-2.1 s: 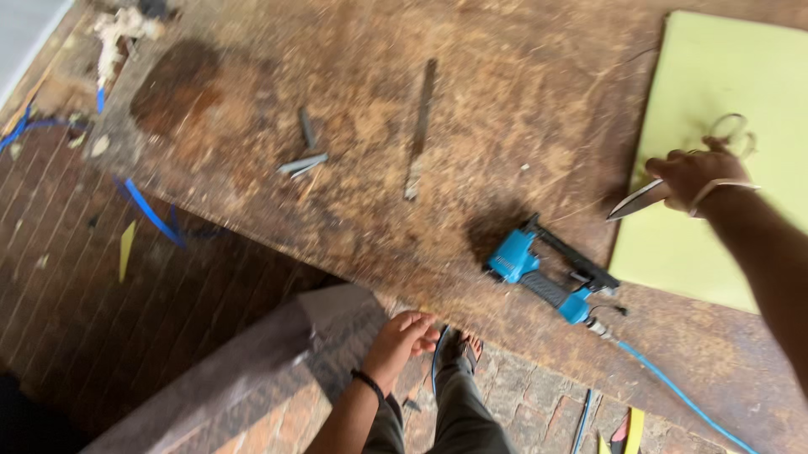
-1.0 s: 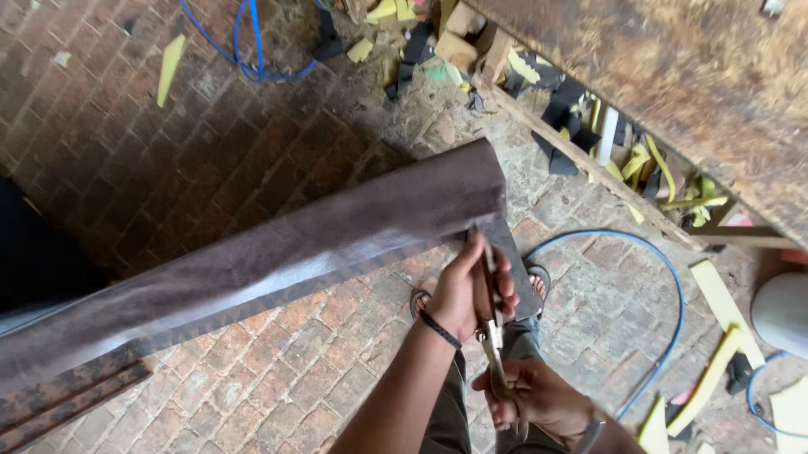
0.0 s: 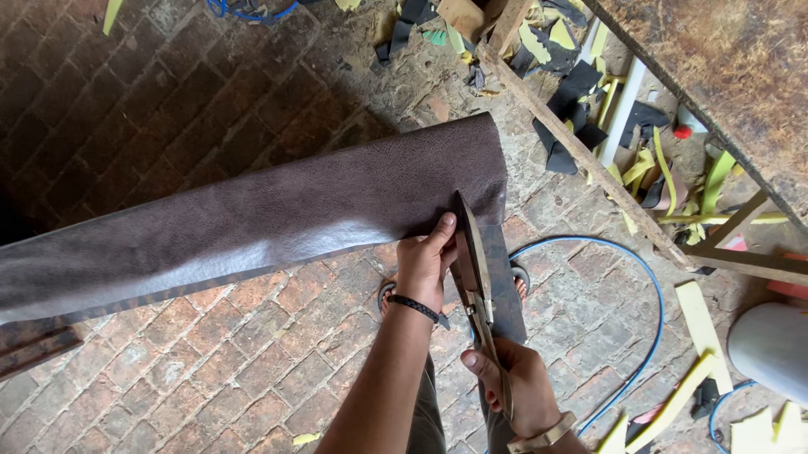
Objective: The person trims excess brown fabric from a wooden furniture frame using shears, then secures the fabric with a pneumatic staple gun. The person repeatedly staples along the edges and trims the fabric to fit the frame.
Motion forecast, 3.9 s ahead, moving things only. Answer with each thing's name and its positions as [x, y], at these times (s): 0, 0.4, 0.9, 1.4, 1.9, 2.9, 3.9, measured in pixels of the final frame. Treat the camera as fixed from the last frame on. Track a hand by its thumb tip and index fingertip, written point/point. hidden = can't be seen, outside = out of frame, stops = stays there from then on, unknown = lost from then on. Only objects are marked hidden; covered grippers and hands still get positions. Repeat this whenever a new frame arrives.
large metal shears: [481, 313] [481, 311] [480, 313] [520, 339] [516, 340] [513, 300] [521, 302]
brown leather-like fabric: [259, 224] [262, 222] [265, 218] [267, 213] [274, 217] stops
left hand: [451, 220]/[450, 218] [453, 218]/[453, 221] [447, 219]/[445, 216] [439, 234]/[444, 252] [476, 192]/[472, 192] [473, 207]/[470, 207] [467, 208]/[467, 209]
right hand: [464, 354]/[474, 369] [472, 350]/[478, 371] [466, 354]/[476, 371] [520, 388]/[522, 393] [513, 393]/[526, 394] [494, 343]/[522, 361] [508, 348]/[533, 361]

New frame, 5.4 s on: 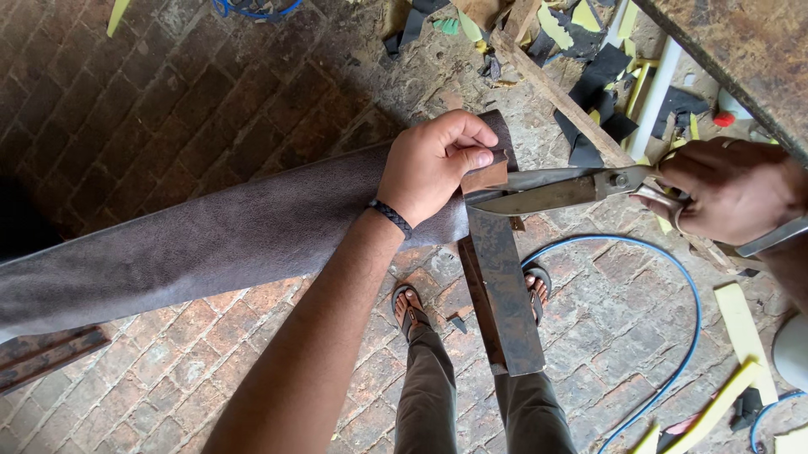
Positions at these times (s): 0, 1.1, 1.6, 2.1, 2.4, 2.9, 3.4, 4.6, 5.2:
large metal shears: [606, 184] [603, 176] [602, 177] [781, 119] outside outside stops
brown leather-like fabric: [246, 233] [249, 233] [238, 231] [238, 231] [210, 223] [250, 165] [263, 168] [278, 171] [314, 200]
wooden furniture frame: [502, 296] [502, 296] [502, 296] [502, 296] [502, 296] [480, 259] [470, 264] [481, 274] [477, 295]
small brown fabric scrap: [486, 174] [485, 170] [476, 141] hidden hidden hidden hidden hidden hidden
left hand: [490, 152]/[490, 140] [488, 155]/[487, 146] [466, 126]/[465, 122] [424, 282]/[428, 266] [425, 236]/[438, 188] [410, 248]/[434, 221] [403, 254]/[423, 232] [414, 233]/[418, 231] [396, 125]/[402, 129]
right hand: [646, 202]/[661, 176] [663, 198]/[657, 173] [638, 202]/[661, 204] unknown

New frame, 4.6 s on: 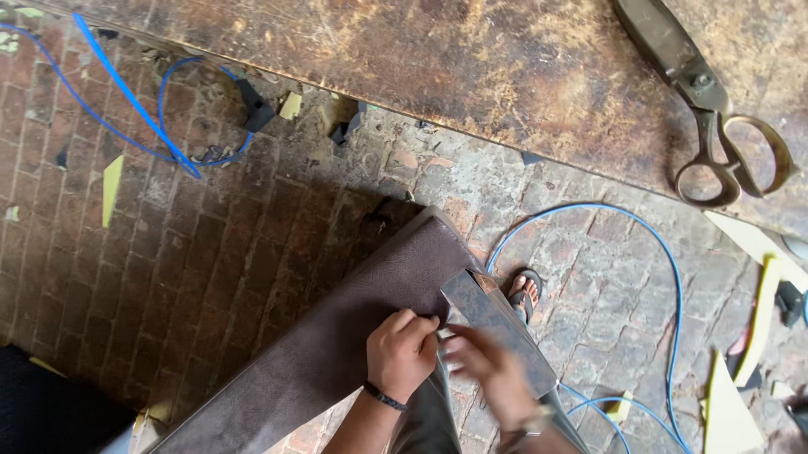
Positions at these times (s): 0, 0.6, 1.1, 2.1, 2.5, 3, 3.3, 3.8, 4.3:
blue pneumatic staple gun: hidden hidden hidden outside [457, 343] [454, 323] [452, 325] [532, 446] [561, 320]
brown leather-like fabric: [322, 353] [350, 342] [307, 338] [336, 342] [339, 346] [356, 334] [356, 335] [365, 329] [382, 333]
wooden furniture frame: [495, 322] [501, 333] [483, 337] [404, 349] [400, 365] [393, 378] [394, 379] [415, 346] [398, 346]
left hand: [430, 326]/[431, 323] [378, 251]/[382, 241] [417, 307]/[409, 259] [424, 285]/[421, 238] [426, 288]/[424, 240] [426, 289]/[427, 237] [426, 291]/[427, 238] [449, 270]/[445, 228] [450, 258]/[448, 248]
right hand: [463, 330]/[450, 328] [433, 327]/[430, 325] [420, 311]/[410, 308] [693, 431]/[748, 407] [436, 355]/[440, 348] [434, 327]/[434, 312] [434, 333]/[432, 319] outside/[528, 426] [552, 352]/[555, 331]

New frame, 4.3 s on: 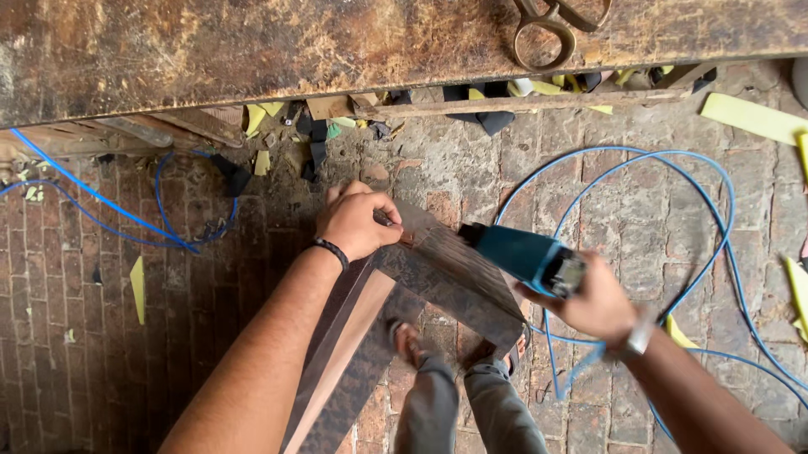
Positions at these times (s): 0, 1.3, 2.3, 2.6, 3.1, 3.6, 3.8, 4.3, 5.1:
blue pneumatic staple gun: [524, 260] [469, 249] [460, 258] [458, 252] [468, 214] [469, 218] [470, 210] [494, 237] [696, 135]
brown leather-like fabric: [331, 322] [312, 274] [296, 311] [296, 318] [287, 319] [280, 315] [283, 315] [278, 323] [37, 199]
wooden furniture frame: [366, 334] [378, 340] [382, 336] [383, 338] [387, 335] [387, 332] [386, 333] [393, 334] [358, 419]
left hand: [394, 235]/[389, 226] [406, 234]/[409, 195] [357, 199]/[352, 183] [357, 200]/[351, 182] [356, 203]/[352, 187] [354, 205]/[350, 190] [353, 206]/[349, 190] [356, 207]/[352, 190] [467, 218]/[462, 196]
right hand: [522, 296]/[523, 274] [476, 261]/[470, 243] [470, 263]/[461, 238] [463, 258]/[468, 252] [473, 228]/[454, 233] [481, 228]/[468, 238] [481, 226]/[464, 230] [506, 260]/[499, 239] [660, 161]/[662, 159]

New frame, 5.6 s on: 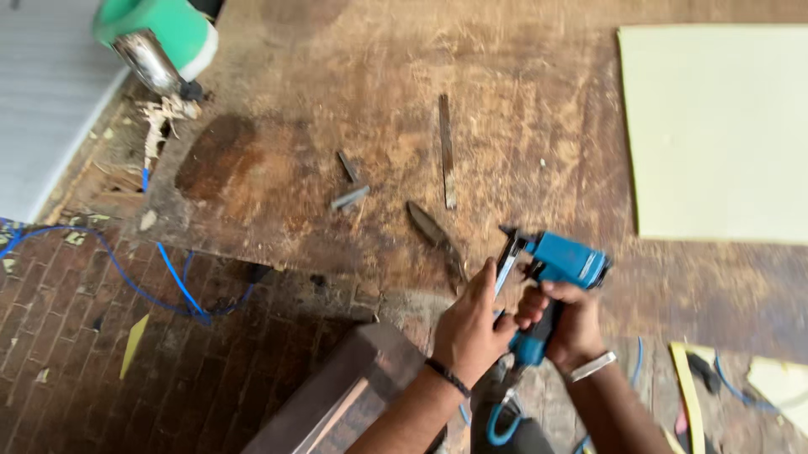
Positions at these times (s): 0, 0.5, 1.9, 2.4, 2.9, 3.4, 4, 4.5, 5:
blue pneumatic staple gun: [550, 280] [524, 240] [485, 254] [427, 346] outside outside outside outside outside
brown leather-like fabric: [322, 391] [322, 391] [322, 391] [322, 391] outside outside outside outside outside
left hand: [503, 313]/[484, 258] [419, 266]/[414, 264] [438, 287]/[467, 290] [396, 368]/[412, 359] outside outside outside outside outside
right hand: [544, 280]/[518, 265] [544, 230]/[529, 228] [495, 260]/[471, 265] [422, 364]/[430, 364] outside outside outside outside outside

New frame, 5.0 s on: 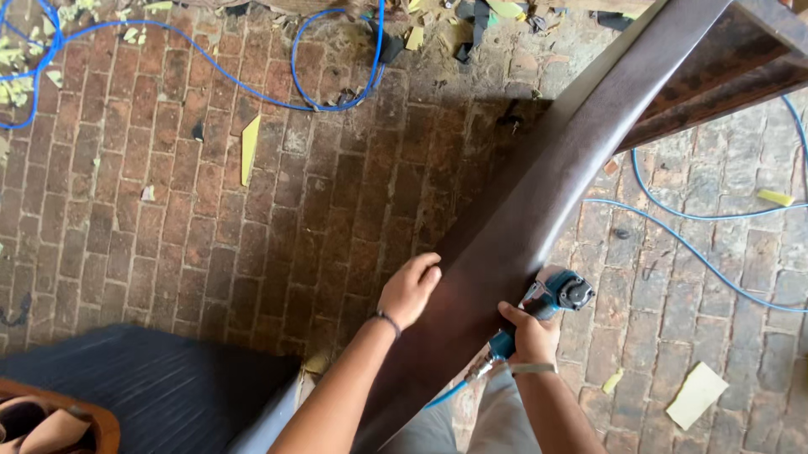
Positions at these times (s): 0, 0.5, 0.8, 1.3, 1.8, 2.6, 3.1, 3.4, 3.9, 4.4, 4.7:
blue pneumatic staple gun: [543, 306] [514, 285] [499, 270] [479, 295] [471, 303] [577, 176] [619, 149] [619, 151] [569, 157] [569, 192] [565, 188]
brown leather-like fabric: [499, 252] [479, 216] [455, 214] [416, 199] [402, 202] [435, 191] [465, 174] [467, 165] [465, 122] [458, 105] [459, 101]
left hand: [445, 274]/[438, 265] [467, 278]/[455, 237] [465, 284]/[457, 244] [450, 278]/[448, 233] [447, 276]/[447, 227] [429, 227]/[430, 234] [525, 121]/[518, 89] [507, 139]/[502, 119] [543, 170]/[559, 124] [541, 156]/[566, 104] [546, 155]/[572, 101]
right hand: [503, 304]/[518, 298] [481, 292]/[495, 284] [469, 289]/[478, 282] [468, 313]/[467, 304] [462, 319]/[463, 310] [538, 187]/[549, 179] [576, 159]/[583, 150] [578, 154]/[589, 150] [540, 175]/[549, 168] [554, 201]/[549, 188] [551, 199]/[546, 185]

